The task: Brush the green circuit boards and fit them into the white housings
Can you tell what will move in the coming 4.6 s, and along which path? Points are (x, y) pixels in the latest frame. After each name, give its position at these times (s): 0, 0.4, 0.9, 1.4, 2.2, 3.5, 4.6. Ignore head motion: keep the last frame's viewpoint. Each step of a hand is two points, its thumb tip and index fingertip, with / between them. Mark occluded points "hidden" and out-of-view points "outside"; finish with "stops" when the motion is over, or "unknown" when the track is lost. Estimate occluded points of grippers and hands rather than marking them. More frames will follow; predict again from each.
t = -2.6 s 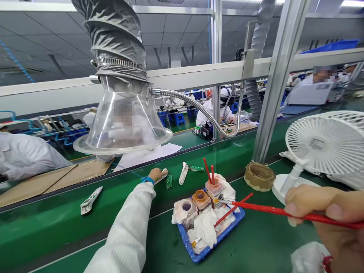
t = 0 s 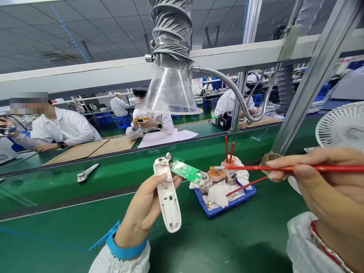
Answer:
red-handled brush: (296, 168) (229, 188) (225, 185) (237, 181) stops
white plastic housing: (167, 194) (154, 186) (169, 198) (183, 200) (176, 178) (183, 189) (186, 200)
green circuit board: (187, 171) (173, 164) (194, 184) (211, 198) (196, 195) (187, 193) (192, 191)
left hand: (168, 174)/(170, 170) (155, 168)/(156, 163) (177, 178)/(176, 167) (189, 184)/(178, 163) (173, 185)/(186, 170) (186, 185)/(193, 190) (183, 182)/(179, 163)
right hand: (281, 158)/(294, 155) (230, 182)/(233, 183) (243, 186)/(239, 180) (215, 185)/(207, 182) (190, 199)/(184, 180) (184, 197)/(183, 170) (191, 192)/(187, 177)

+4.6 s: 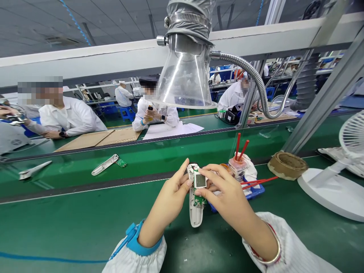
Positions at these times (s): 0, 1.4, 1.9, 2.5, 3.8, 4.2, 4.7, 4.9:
green circuit board: (200, 187) (198, 190) (197, 188) (194, 184) (191, 187) stops
left hand: (193, 179)/(187, 158) (202, 183)/(192, 163) (200, 183)/(192, 162) (198, 181)/(186, 162) (196, 180)/(185, 159) stops
right hand: (200, 189)/(197, 174) (198, 188)/(195, 172) (198, 186)/(196, 172) (187, 186)/(186, 180) (187, 208)/(184, 173) (187, 206)/(185, 171) (189, 194)/(184, 174) (190, 188)/(183, 177)

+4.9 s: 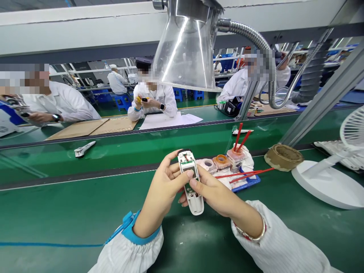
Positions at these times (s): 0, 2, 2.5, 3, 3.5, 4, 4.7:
red-handled brush: (233, 175) (233, 175) (233, 175) (256, 185) (235, 155) (252, 166) (298, 170)
white plastic housing: (191, 183) hidden hidden hidden (171, 132) stops
white plastic housing: hidden (220, 133) (217, 133) (197, 143) (161, 161) (163, 174) (176, 177)
green circuit board: hidden (215, 129) (206, 134) (193, 141) (175, 152) (180, 163) (199, 169)
left hand: (193, 169)/(184, 153) (202, 132)/(200, 129) (215, 129)/(213, 129) unknown
right hand: (188, 178)/(181, 167) (245, 168)/(238, 172) (241, 163)/(237, 167) (261, 176)/(251, 185) (229, 149)/(233, 159) (236, 159)/(244, 170) (274, 162)/(263, 170)

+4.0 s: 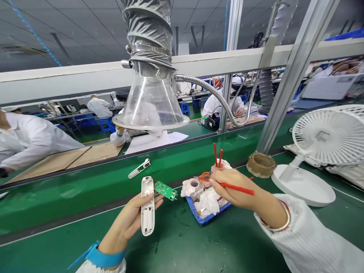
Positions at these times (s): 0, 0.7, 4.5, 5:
red-handled brush: (227, 186) (258, 188) hidden hidden
white plastic housing: (148, 206) (161, 208) (150, 170) (150, 170)
green circuit board: (166, 190) (181, 196) (161, 164) (161, 164)
left hand: (154, 194)/(155, 190) (169, 198)/(169, 191) (152, 198)/(153, 192) (153, 191)/(155, 193)
right hand: (212, 181)/(221, 191) (239, 183)/(232, 192) unknown

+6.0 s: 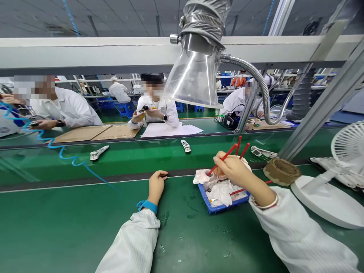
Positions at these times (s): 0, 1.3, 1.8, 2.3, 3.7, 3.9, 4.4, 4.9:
red-handled brush: (223, 159) (316, 207) (313, 200) (311, 194) (237, 189) (238, 185) (240, 183) (288, 217)
white plastic housing: (263, 152) (263, 152) (248, 148) (228, 137) (203, 202) (201, 206) (179, 206) (179, 208)
green circuit board: hidden (247, 151) (247, 151) (224, 145) (209, 184) (209, 182) (201, 189) (202, 200)
left hand: (164, 170)/(166, 170) (210, 144)/(212, 142) (233, 156)/(237, 149) (218, 151)/(219, 146) (209, 188)/(185, 171) (198, 178)/(180, 167) (186, 170)/(188, 169) (189, 176)/(190, 172)
right hand: (216, 157)/(225, 168) (344, 217)/(317, 213) unknown

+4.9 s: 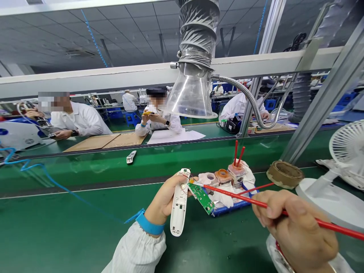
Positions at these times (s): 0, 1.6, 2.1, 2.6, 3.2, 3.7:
red-handled brush: (267, 206) hidden hidden hidden (231, 191) (229, 189)
white plastic housing: (180, 202) (176, 201) (172, 197) (169, 191) (169, 170) (208, 149)
green circuit board: (201, 198) (198, 201) (192, 193) (189, 184) (183, 162) (215, 149)
left hand: (189, 177)/(191, 174) (187, 178)/(189, 173) (180, 174)/(184, 169) (171, 162)/(176, 158) (172, 152)/(172, 148) (201, 136)/(201, 137)

